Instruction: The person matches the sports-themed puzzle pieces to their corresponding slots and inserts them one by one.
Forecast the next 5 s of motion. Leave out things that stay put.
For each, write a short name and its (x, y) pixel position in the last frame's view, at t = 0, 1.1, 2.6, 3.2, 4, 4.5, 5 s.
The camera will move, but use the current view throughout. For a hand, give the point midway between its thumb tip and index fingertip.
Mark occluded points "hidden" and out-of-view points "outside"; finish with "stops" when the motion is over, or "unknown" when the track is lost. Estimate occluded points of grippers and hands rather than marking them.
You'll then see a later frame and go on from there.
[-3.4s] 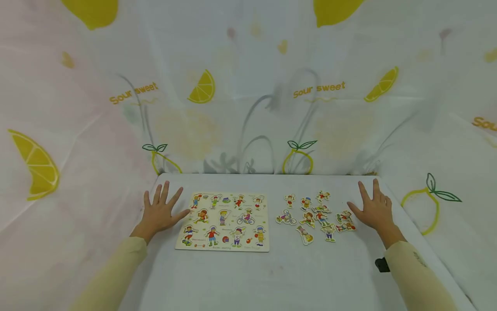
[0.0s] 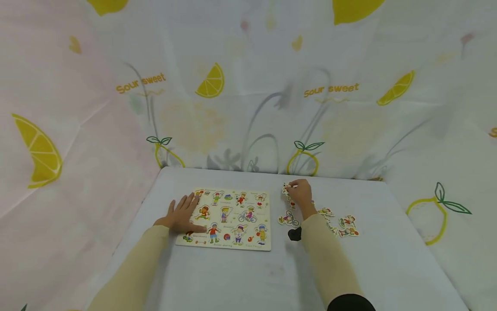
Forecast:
soccer player puzzle piece: (287, 189) (252, 198) (242, 200) stops
right hand: (285, 187) (248, 196) (236, 199) (236, 200) (268, 183) (293, 190) (295, 195)

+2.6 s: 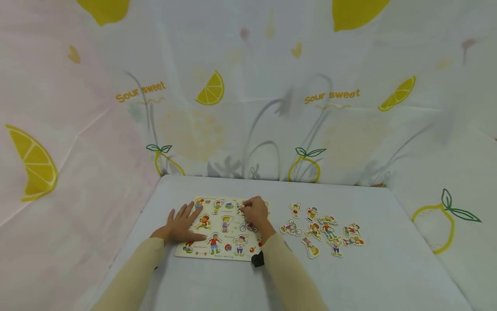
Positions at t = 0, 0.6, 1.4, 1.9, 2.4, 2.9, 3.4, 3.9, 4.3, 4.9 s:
rope-skipping child puzzle piece: (295, 209) (295, 209) (295, 209) (295, 209) (295, 209) (295, 208) (295, 204) (282, 203) (269, 205) (263, 208)
right hand: (237, 207) (237, 208) (269, 190) (295, 197) (297, 203) (290, 208) (293, 204) (280, 204) (266, 206) (259, 208)

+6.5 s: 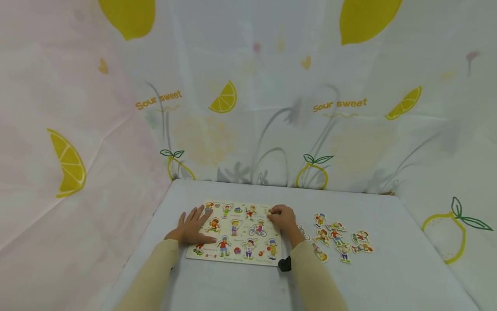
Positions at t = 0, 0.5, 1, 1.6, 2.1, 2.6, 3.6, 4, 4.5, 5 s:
cyclist puzzle piece: (302, 232) (302, 232) (302, 232) (302, 232) (301, 232) (300, 228) (293, 226) (292, 223) (267, 228) (262, 228)
right hand: (264, 216) (265, 215) (281, 204) (295, 226) (296, 234) (293, 229) (286, 225) (284, 222) (260, 228) (253, 229)

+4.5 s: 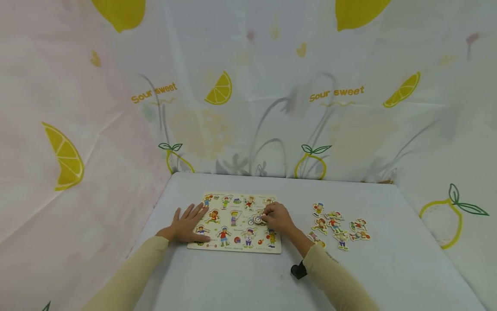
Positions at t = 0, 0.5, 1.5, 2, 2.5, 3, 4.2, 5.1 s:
right hand: (258, 218) (252, 220) (252, 219) (252, 219) (250, 219) (252, 215) (276, 197) (308, 202)

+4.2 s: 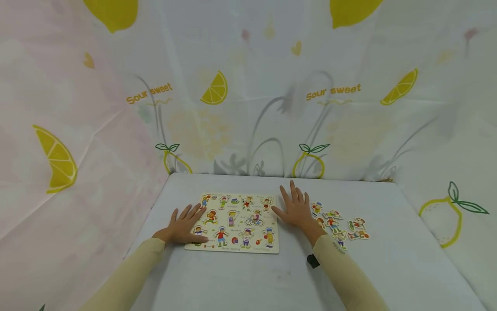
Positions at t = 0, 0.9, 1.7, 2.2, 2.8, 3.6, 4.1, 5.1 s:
basketball player puzzle piece: (316, 208) (316, 208) (315, 207) (300, 202) (271, 199) (256, 212) (254, 220) (269, 237)
right hand: (274, 197) (306, 201) (312, 208) (298, 201) (268, 199) (251, 210) (250, 220) (263, 238)

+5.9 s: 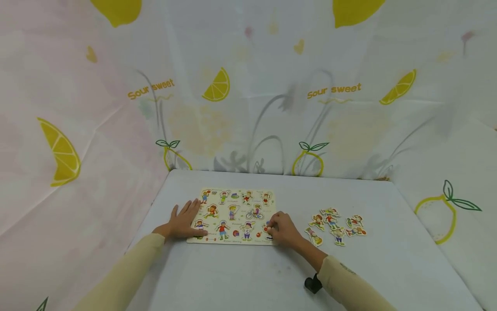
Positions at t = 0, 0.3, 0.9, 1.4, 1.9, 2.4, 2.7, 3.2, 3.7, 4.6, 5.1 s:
running child puzzle piece: (317, 221) (317, 221) (317, 221) (317, 221) (317, 221) (319, 221) (318, 221) (307, 213) (274, 199) (213, 209) (211, 212)
right hand: (264, 231) (263, 228) (269, 210) (284, 207) (304, 217) (314, 224) (316, 224) (304, 213) (271, 200) (211, 210) (206, 210)

